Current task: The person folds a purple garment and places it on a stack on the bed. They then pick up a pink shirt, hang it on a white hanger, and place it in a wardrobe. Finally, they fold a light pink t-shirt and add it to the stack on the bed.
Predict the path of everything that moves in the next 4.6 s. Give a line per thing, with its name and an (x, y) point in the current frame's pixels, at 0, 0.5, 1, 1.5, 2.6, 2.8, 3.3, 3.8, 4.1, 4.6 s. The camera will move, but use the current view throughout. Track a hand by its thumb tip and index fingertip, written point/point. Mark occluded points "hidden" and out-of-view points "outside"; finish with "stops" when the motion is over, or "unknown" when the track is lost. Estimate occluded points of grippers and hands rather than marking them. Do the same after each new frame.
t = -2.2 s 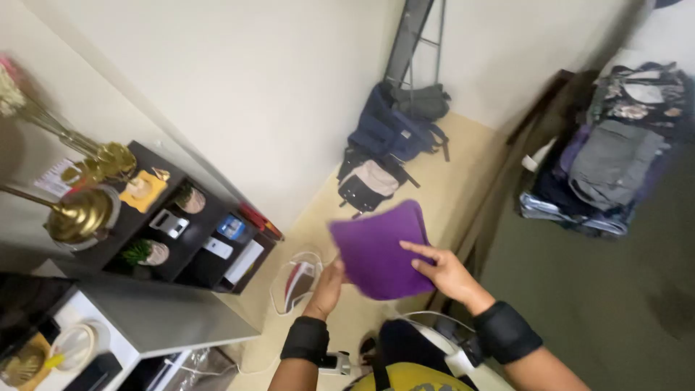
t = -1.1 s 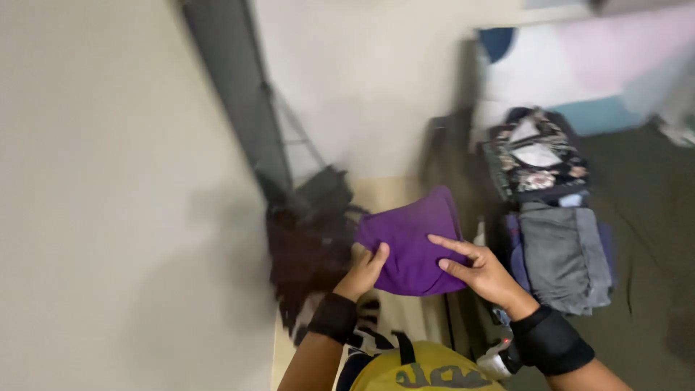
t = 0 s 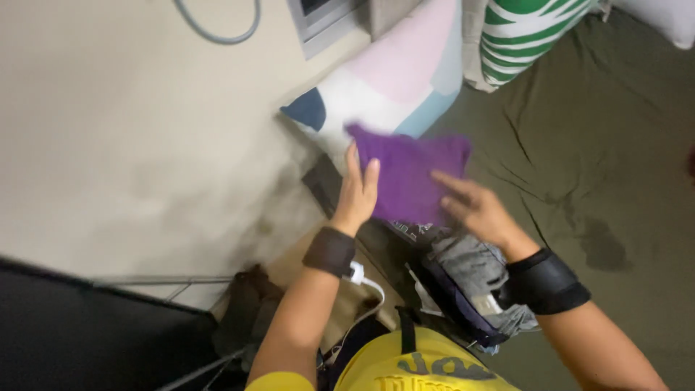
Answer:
left hand: (374, 162)/(354, 139) (384, 185)/(380, 159) (397, 195)/(397, 166) (399, 209)/(400, 176) outside outside outside outside outside outside
right hand: (443, 204)/(434, 172) (431, 220)/(431, 198) (431, 217)/(444, 190) (441, 224)/(442, 202) outside outside outside outside outside outside

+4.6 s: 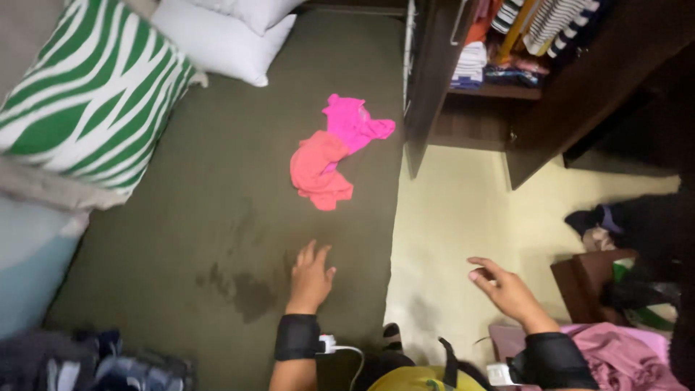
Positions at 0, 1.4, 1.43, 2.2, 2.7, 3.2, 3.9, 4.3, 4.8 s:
coral pink shirt: (319, 169) (315, 174) (316, 174) (303, 158) (360, 212) (405, 208) (426, 166) (415, 184) (448, 199)
left hand: (333, 271)/(327, 246) (309, 205)/(310, 208) (309, 205)/(313, 209) (296, 203)/(274, 180) (332, 204)/(313, 180) (384, 191)/(376, 176) (383, 171)/(359, 188) (352, 184)/(351, 173) (403, 173)/(404, 163)
right hand: (471, 278)/(470, 263) (343, 181)/(342, 175) (341, 182)/(341, 177) (323, 179)/(291, 170) (371, 209)/(358, 190) (395, 168)/(393, 164) (482, 113)/(462, 103) (451, 130)/(442, 132) (412, 163)/(414, 148)

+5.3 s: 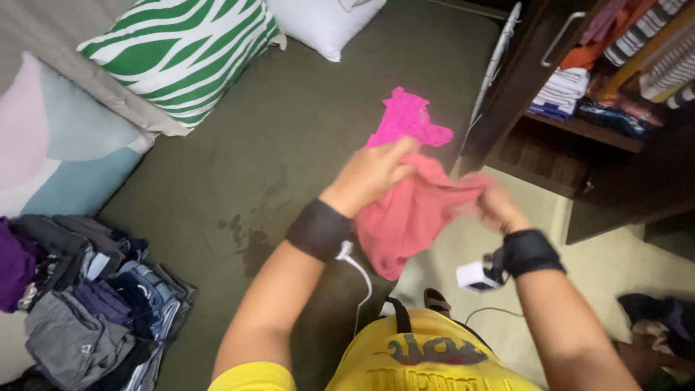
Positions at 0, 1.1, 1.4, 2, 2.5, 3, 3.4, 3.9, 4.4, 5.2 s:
coral pink shirt: (410, 215) (358, 215) (353, 217) (336, 213) stops
white plastic hanger: hidden hidden hidden hidden outside outside outside outside outside (567, 159)
light pink printed t-shirt: (604, 22) (604, 22) (604, 22) (604, 22) (604, 22) (604, 22) outside outside outside (539, 230)
left hand: (414, 169)/(413, 146) (292, 239)/(284, 227) (331, 258)/(326, 253) (604, 64)/(612, 44) outside outside outside outside outside (536, 198)/(528, 196)
right hand: (475, 177)/(462, 178) (382, 168)/(371, 137) (409, 213)/(411, 190) (641, 97)/(640, 76) outside outside outside outside outside (568, 132)/(563, 144)

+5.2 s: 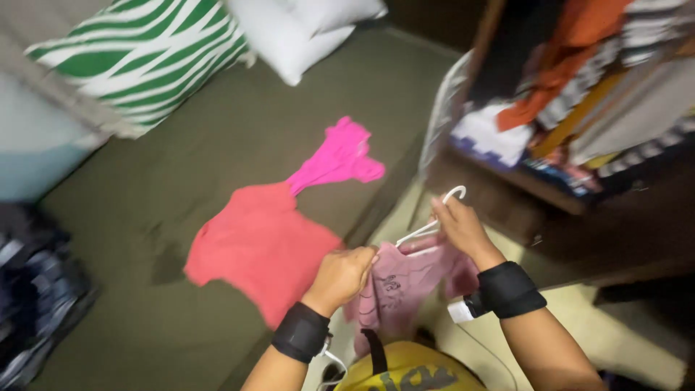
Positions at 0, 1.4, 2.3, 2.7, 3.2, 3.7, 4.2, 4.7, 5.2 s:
coral pink shirt: (264, 248) (264, 248) (264, 248) (264, 248) (264, 248) (270, 244) (269, 236) (269, 228) (272, 230)
white plastic hanger: (426, 228) (318, 263) (236, 282) (186, 247) (198, 205) (181, 231) (203, 212) (246, 195) (262, 199)
light pink printed t-shirt: (402, 288) (197, 311) (158, 315) (178, 301) (190, 291) (194, 284) stops
left hand: (374, 260)/(372, 256) (102, 301)/(102, 301) (173, 282)/(177, 290) (137, 268)/(139, 266) (189, 246)/(188, 245) (152, 268)/(155, 269) (176, 240)/(179, 242) (219, 216)/(225, 216) (227, 221)/(232, 218)
right hand: (435, 203)/(436, 213) (296, 208)/(294, 222) (208, 226)/(211, 243) (185, 195)/(186, 208) (161, 200)/(175, 197) (253, 201)/(263, 200) (252, 199)/(259, 196) (250, 185)/(257, 175) (270, 187)/(273, 184)

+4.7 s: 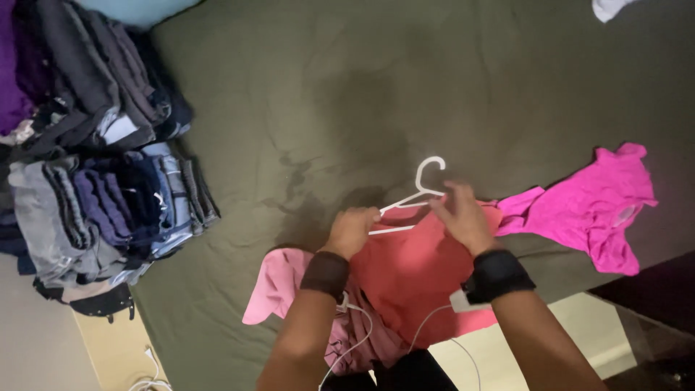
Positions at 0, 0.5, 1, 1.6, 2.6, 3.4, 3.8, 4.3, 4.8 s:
coral pink shirt: (424, 272) (430, 291) (446, 352) outside outside outside outside outside outside
white plastic hanger: (418, 209) (442, 249) (460, 376) outside outside outside outside outside outside
left hand: (370, 218)/(375, 216) (390, 278)/(389, 249) (418, 327)/(444, 326) (467, 378)/(485, 370) outside outside outside outside outside
right hand: (433, 201)/(447, 184) (465, 241)/(471, 234) (499, 368)/(513, 361) outside outside outside outside outside outside

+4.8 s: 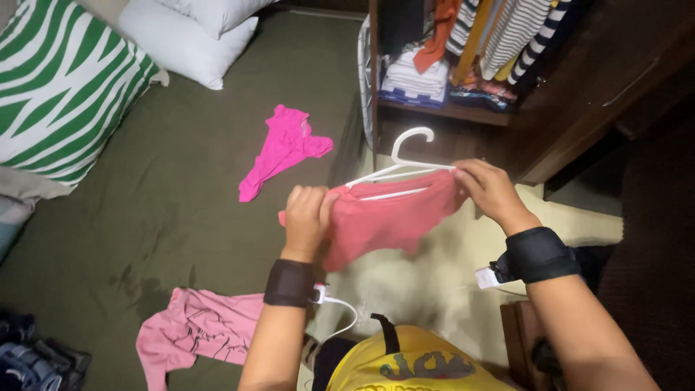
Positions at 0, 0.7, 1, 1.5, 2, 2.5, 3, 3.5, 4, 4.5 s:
coral pink shirt: (386, 217) (410, 158) outside outside outside outside outside outside hidden hidden
white plastic hanger: (396, 177) (419, 71) outside outside outside outside outside hidden hidden hidden
left hand: (335, 193)/(327, 195) (374, 137)/(384, 113) (426, 6)/outside outside outside outside outside (407, 100)/(406, 100) (309, 230)/(309, 230) (272, 345)/(266, 340)
right hand: (457, 175)/(454, 169) (448, 99)/(458, 59) (442, 95)/(444, 51) (444, 35)/outside outside outside (469, 28)/outside (452, 75)/(445, 73) (372, 152)/(365, 151) (311, 213)/(308, 214)

